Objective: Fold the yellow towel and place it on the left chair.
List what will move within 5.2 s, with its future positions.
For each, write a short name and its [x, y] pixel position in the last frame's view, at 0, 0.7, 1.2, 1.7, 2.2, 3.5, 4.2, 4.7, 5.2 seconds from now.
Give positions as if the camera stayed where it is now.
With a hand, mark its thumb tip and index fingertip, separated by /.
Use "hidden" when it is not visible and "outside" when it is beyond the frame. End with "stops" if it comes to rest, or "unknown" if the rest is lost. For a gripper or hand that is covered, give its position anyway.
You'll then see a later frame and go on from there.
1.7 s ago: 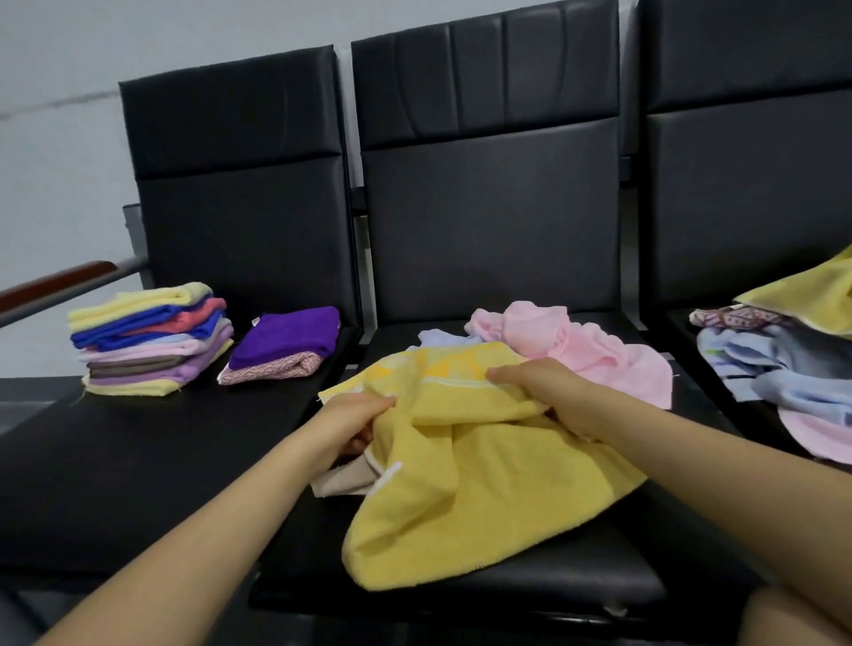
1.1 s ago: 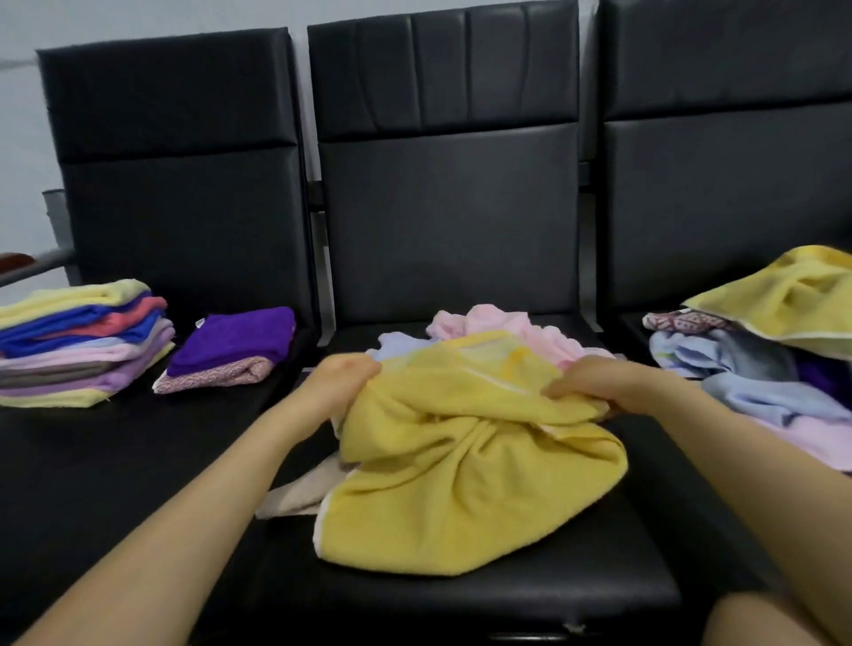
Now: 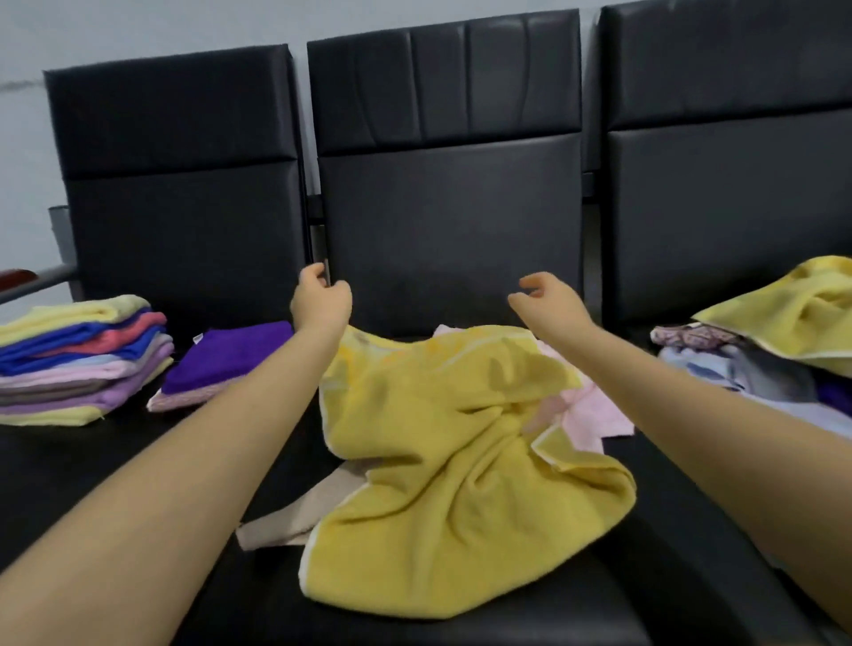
yellow towel with white trim: [459, 459] [447, 431] [451, 432] [450, 433] [447, 434] [454, 444] [444, 433] [435, 418] [462, 486]
left hand: [337, 284]/[320, 265] [472, 551]/[453, 549] [383, 416]/[382, 406] [464, 527]/[452, 504] [365, 464]/[366, 471] [320, 386]/[336, 412] [341, 408]/[354, 413] [308, 371]/[314, 371] [278, 376]/[300, 385]
right hand: [515, 293]/[522, 280] [566, 553]/[536, 488] [533, 412]/[537, 407] [526, 493]/[514, 469] [516, 428]/[525, 458] [552, 456]/[539, 450] [536, 355]/[538, 357] [545, 328]/[540, 329] [584, 394]/[577, 405]

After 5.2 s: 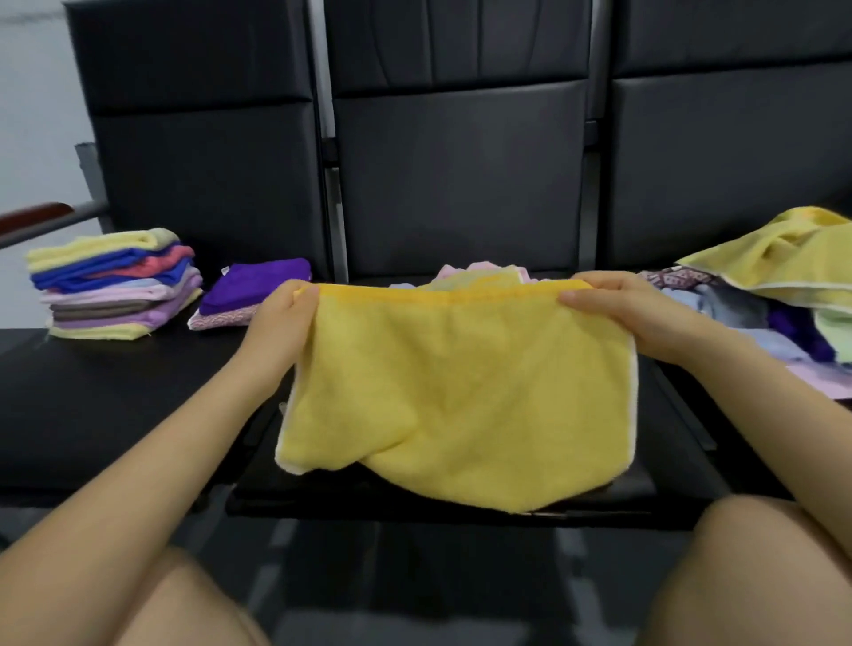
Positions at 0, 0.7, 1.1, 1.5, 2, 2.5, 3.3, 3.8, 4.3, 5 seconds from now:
yellow towel with white trim: [459, 386] [444, 370] [447, 369] [451, 365] [440, 332] [438, 332] [418, 256] [444, 372] [451, 400] [444, 377]
left hand: [311, 285]/[329, 295] [329, 300]/[334, 311] [336, 321]/[337, 327] [344, 323]/[341, 332] [309, 217]/[307, 230] [275, 216]/[276, 233] outside [311, 265]/[310, 268] [348, 296]/[337, 284] [316, 428]/[294, 437]
right hand: [559, 298]/[554, 310] [483, 283]/[494, 287] [500, 270]/[501, 277] [490, 266]/[494, 281] [547, 262]/[560, 269] [550, 205]/[547, 216] outside [542, 225]/[538, 235] [522, 279]/[527, 263] [419, 474]/[414, 445]

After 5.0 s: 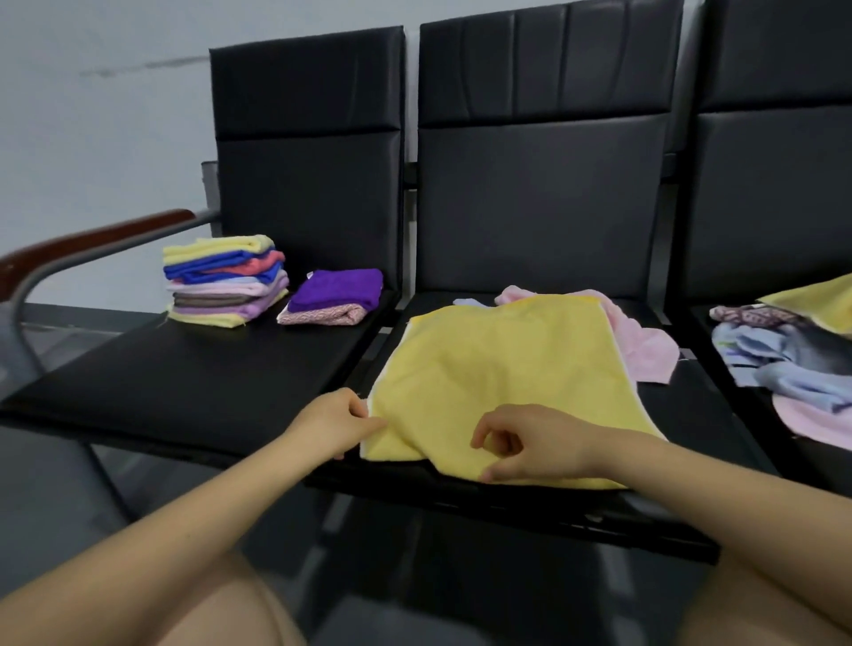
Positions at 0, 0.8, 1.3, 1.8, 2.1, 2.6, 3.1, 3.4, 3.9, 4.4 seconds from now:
yellow towel with white trim: [506, 386] [506, 385] [506, 359] [512, 369] [513, 388] [515, 391] [515, 383] [511, 382] [510, 375] [493, 360]
left hand: [385, 419]/[366, 425] [405, 441]/[393, 419] [469, 379]/[450, 384] [395, 408]/[380, 417] [371, 392]/[376, 409] [410, 332]/[414, 340] [428, 335]/[417, 339] [426, 334]/[415, 332] [417, 348]/[389, 362] [391, 345]/[397, 346]
right hand: [477, 472]/[473, 446] [503, 469]/[498, 463] [556, 411]/[572, 419] [630, 375]/[659, 403] [634, 367]/[620, 387] [626, 358]/[642, 383] [611, 352]/[612, 358] [611, 352]/[627, 345] [610, 371]/[635, 379] [600, 293]/[584, 299]

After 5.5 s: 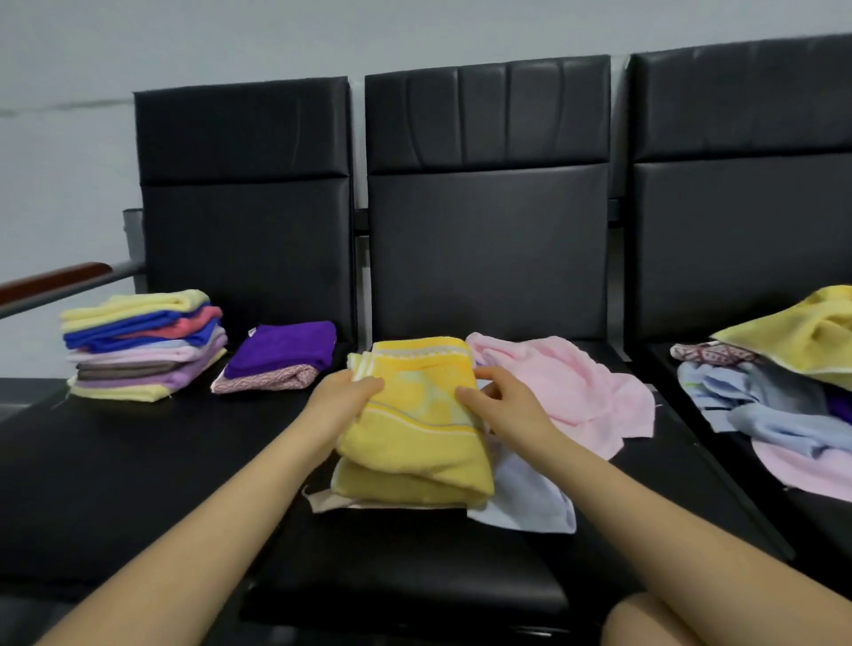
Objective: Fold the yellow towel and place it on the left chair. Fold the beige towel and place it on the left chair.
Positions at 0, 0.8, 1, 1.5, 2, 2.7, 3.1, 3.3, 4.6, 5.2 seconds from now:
yellow towel with white trim: [415, 424] [405, 443] [402, 443] [342, 337] [327, 366] [273, 336] stops
beige towel: [339, 502] [339, 502] [339, 502] [339, 502] [339, 502] [339, 502] [339, 502] [421, 480] [479, 383] [499, 420]
left hand: [377, 380]/[376, 383] [367, 423]/[374, 419] [363, 418]/[372, 414] [272, 329]/[340, 350] [302, 368]/[298, 360] [261, 332]/[258, 339] [392, 368]/[389, 387] [405, 451]/[391, 462] [427, 278]/[441, 298] [419, 362]/[423, 368]
right hand: [455, 386]/[464, 371] [410, 430]/[434, 431] [414, 438]/[430, 429] [364, 319]/[370, 330] [358, 355]/[363, 351] [318, 337]/[331, 333] [436, 374]/[423, 386] [461, 464]/[455, 475] [485, 337]/[499, 384] [516, 383]/[518, 380]

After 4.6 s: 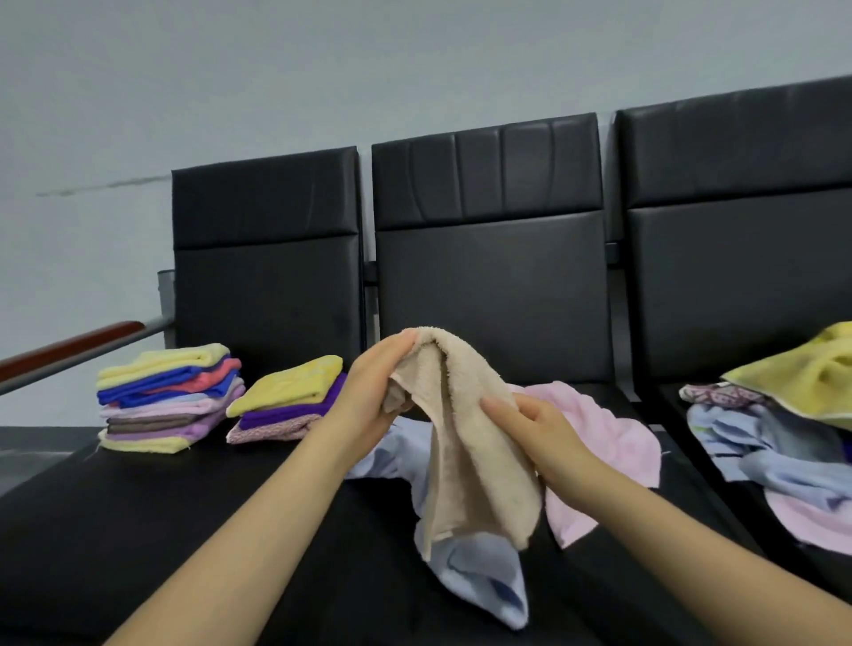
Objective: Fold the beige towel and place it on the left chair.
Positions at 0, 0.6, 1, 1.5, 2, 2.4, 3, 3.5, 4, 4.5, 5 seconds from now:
beige towel: [466, 440] [496, 473] [489, 462] [493, 462] [546, 477] [515, 531] [498, 541] [498, 541] [488, 499] [478, 487] [477, 490]
left hand: [419, 337]/[432, 356] [420, 412]/[425, 419] [413, 380]/[413, 385] [402, 409]/[398, 408] [360, 330]/[390, 349] [399, 393]/[402, 393] [438, 412]/[437, 402] [498, 601]/[501, 578] [492, 569]/[489, 542] [415, 482]/[408, 498] [377, 452]/[384, 476]
right hand: [472, 393]/[491, 437] [515, 432]/[516, 430] [509, 434]/[535, 443] [567, 387]/[552, 386] [617, 346]/[598, 360] [577, 398]/[571, 402] [554, 442]/[553, 428] outside/[528, 625] [525, 537]/[532, 549] [560, 479]/[584, 497] [579, 468]/[565, 480]

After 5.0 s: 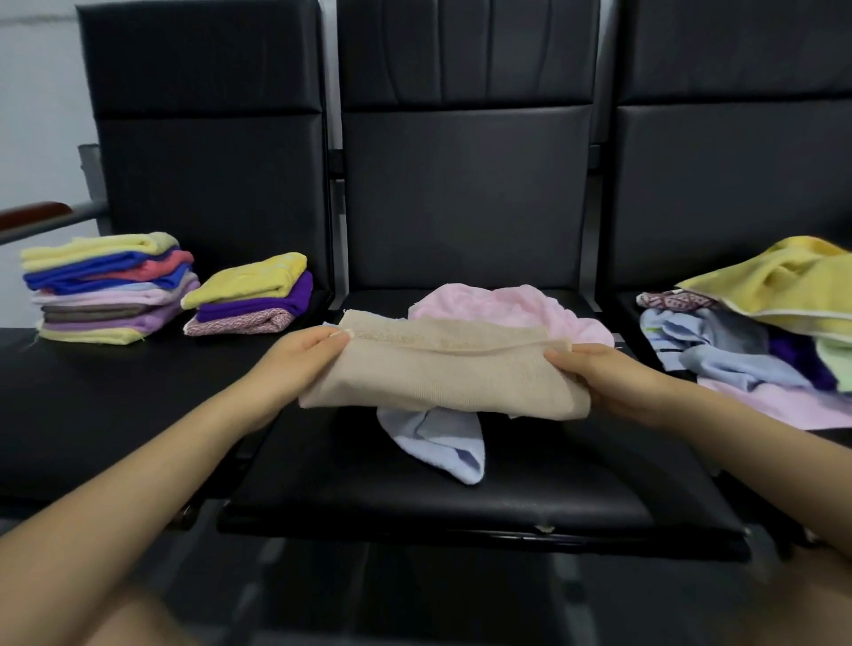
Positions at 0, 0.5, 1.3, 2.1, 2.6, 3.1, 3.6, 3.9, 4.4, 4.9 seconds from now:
beige towel: [446, 369] [453, 389] [462, 372] [451, 381] [453, 377] [455, 380] [453, 381] [461, 377] [495, 421] [455, 411]
left hand: [347, 334]/[353, 357] [364, 328]/[368, 344] [397, 304]/[396, 316] [369, 330]/[359, 339] [357, 326]/[360, 340] [374, 333]/[377, 343] [366, 330]/[379, 335] [363, 325]/[375, 325] [375, 384]/[389, 402] [362, 386]/[375, 393]
right hand: [542, 353]/[527, 365] [543, 355]/[544, 378] [551, 357]/[561, 363] [532, 379]/[570, 395] [529, 362]/[541, 366] [528, 391]/[549, 389] [517, 396]/[529, 391] [532, 367]/[545, 356] [579, 404]/[590, 407] [500, 336]/[496, 358]

